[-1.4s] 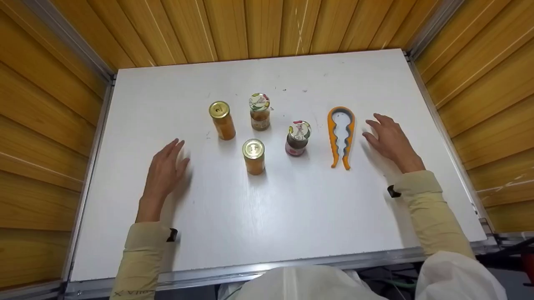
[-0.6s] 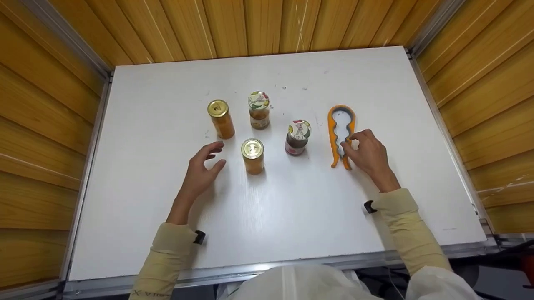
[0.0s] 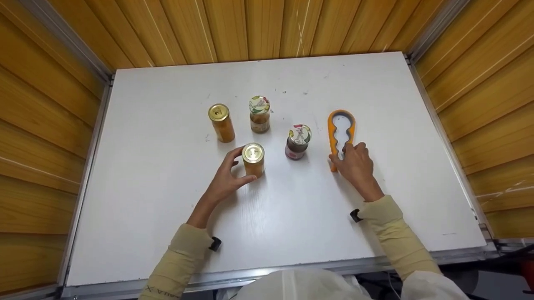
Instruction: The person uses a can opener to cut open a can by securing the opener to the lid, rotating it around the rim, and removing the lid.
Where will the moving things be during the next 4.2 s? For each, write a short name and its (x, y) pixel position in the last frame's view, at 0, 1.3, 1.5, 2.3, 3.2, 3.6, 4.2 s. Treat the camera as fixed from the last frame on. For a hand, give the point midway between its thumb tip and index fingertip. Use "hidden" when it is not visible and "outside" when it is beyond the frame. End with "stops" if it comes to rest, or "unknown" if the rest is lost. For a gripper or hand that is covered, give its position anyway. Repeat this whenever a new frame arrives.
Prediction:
orange and gray jar opener: (341, 138) (335, 126) (331, 112) (256, 135) (256, 144) stops
slim glass jar of orange contents: (255, 166) (256, 159) (257, 157) (256, 154) hidden hidden hidden
left hand: (256, 164) (267, 152) (267, 150) (267, 149) (269, 148) (259, 148) (263, 152)
right hand: (342, 158) (343, 142) (341, 133) (279, 158) (274, 162) (273, 157) (278, 158)

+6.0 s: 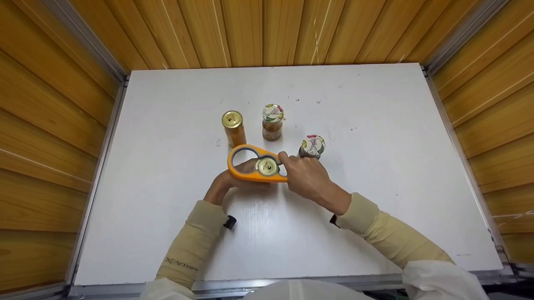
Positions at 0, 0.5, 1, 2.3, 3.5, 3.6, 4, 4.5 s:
orange and gray jar opener: (263, 166) (260, 179) (262, 171) (271, 171) (272, 170) (272, 169) (270, 166) (269, 166)
slim glass jar of orange contents: hidden hidden (260, 191) (195, 132) (187, 117) stops
gold metal lid: (267, 167) (264, 178) (267, 172) (275, 173) (276, 171) (276, 171) (275, 168) (274, 167)
right hand: (292, 170) (288, 178) (292, 175) (300, 178) (298, 176) (298, 176) stops

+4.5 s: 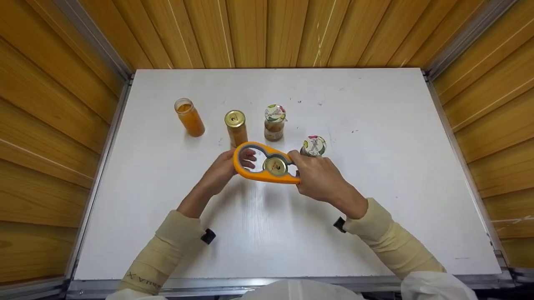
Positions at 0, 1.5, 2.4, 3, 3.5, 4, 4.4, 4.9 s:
orange and gray jar opener: (270, 165) (272, 174) stops
gold metal lid: (275, 166) (277, 175) (273, 177) (231, 168) (193, 150) stops
left hand: (255, 153) (282, 174) (278, 178) (236, 166) (199, 149) stops
right hand: (298, 171) (296, 181) stops

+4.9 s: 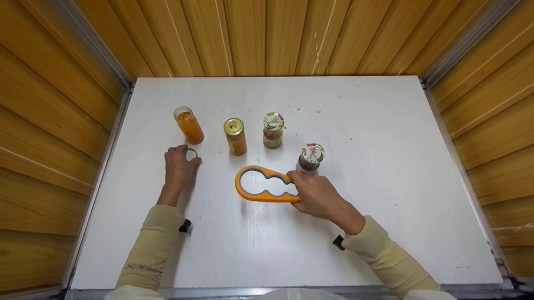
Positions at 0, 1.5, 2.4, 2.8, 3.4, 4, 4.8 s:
orange and gray jar opener: (271, 185) (271, 186) (267, 184) (269, 178) (266, 170) stops
slim glass jar of orange contents: (236, 139) (236, 139) (237, 140) (237, 142) (250, 165) hidden hidden
gold metal lid: (234, 127) (234, 127) (234, 127) (235, 130) (248, 153) (264, 172) (269, 172)
left hand: (198, 155) (223, 147) (243, 130) (246, 136) (262, 159) (276, 179) (281, 179)
right hand: (295, 192) (293, 194) (291, 192) (291, 187) (289, 181) stops

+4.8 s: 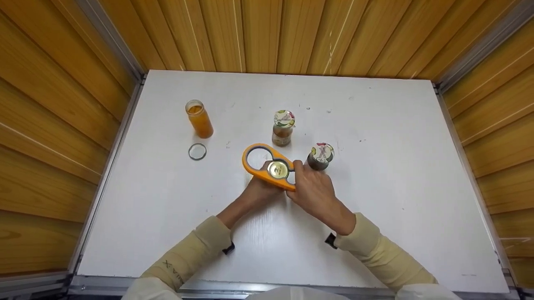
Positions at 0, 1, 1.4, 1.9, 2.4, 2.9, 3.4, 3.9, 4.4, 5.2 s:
orange and gray jar opener: (275, 168) (279, 167) (279, 167) (280, 168) (281, 172) (279, 174) (275, 181) (277, 179) (281, 176) (284, 176)
slim glass jar of orange contents: hidden hidden hidden hidden hidden hidden (274, 198) (276, 198) (260, 170) (237, 128)
gold metal lid: (278, 169) (283, 170) (282, 170) (283, 170) (285, 174) (283, 176) (280, 181) (281, 180) (285, 178) (288, 178)
left hand: (289, 177) (291, 174) (294, 177) (295, 178) (296, 180) (290, 182) (287, 190) (287, 191) (268, 171) (242, 128)
right hand: (297, 182) (300, 187) (300, 185) (305, 184) (309, 181) (307, 180) (304, 184) (303, 183) (307, 182) (310, 182)

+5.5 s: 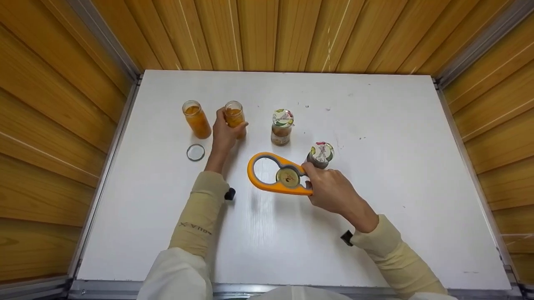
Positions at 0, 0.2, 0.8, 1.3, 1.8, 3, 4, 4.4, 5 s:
gold metal lid: (288, 178) (287, 178) (291, 178) (288, 176) (289, 173) (289, 181) (289, 182) (283, 179) (247, 159)
left hand: (242, 118) (242, 115) (242, 116) (245, 129) (278, 156) (291, 180) (291, 182) (285, 178) (249, 157)

